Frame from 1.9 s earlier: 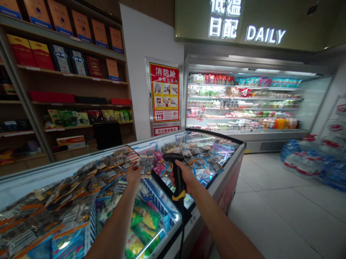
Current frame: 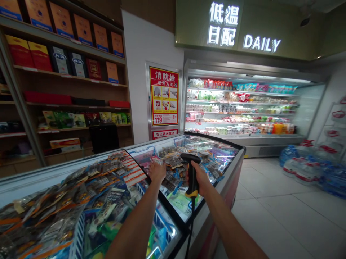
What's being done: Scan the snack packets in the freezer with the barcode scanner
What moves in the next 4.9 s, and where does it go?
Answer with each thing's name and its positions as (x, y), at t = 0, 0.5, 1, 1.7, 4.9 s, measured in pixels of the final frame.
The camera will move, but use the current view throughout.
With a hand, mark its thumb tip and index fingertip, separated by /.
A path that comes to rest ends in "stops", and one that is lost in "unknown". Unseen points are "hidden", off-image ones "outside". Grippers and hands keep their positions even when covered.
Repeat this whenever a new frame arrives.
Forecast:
black and yellow barcode scanner: (191, 173) (186, 177) (175, 185) (173, 187) (181, 184)
left hand: (164, 163)/(155, 162) (150, 167)/(146, 161) (78, 185)/(62, 182) (97, 182)/(88, 179) (126, 180)/(132, 173)
right hand: (191, 161)/(189, 168) (186, 165)/(183, 171) (174, 171)/(172, 179) (172, 173)/(169, 182) (182, 171)/(178, 178)

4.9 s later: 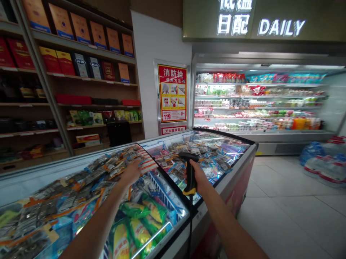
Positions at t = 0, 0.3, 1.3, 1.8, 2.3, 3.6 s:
black and yellow barcode scanner: (189, 171) (187, 173) (188, 175) (191, 170) (201, 167) (204, 169)
small orange-edged snack packet: hidden (124, 192) (156, 159) (157, 157) (171, 159) hidden
left hand: (141, 167)/(145, 162) (125, 189)/(131, 185) (150, 160)/(147, 161) (150, 160)/(148, 161) (173, 162)/(172, 162) (174, 161)/(169, 152)
right hand: (190, 160)/(187, 166) (187, 161)/(184, 167) (188, 161)/(184, 168) (192, 158)/(188, 165) (201, 156)/(198, 163) (203, 157)/(201, 164)

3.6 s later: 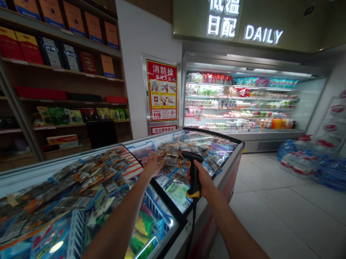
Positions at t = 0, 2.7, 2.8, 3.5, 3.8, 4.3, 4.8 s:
black and yellow barcode scanner: (194, 173) (199, 174) (198, 174) (197, 175) (186, 173) (171, 171) (174, 177)
small blue-edged snack packet: hidden hidden hidden hidden hidden (136, 167) (142, 161)
right hand: (194, 160)/(190, 167) (199, 161)/(196, 168) (199, 162)/(196, 169) (197, 164)/(195, 170) (185, 161)/(183, 168) (170, 159)/(169, 167) (174, 163)/(171, 170)

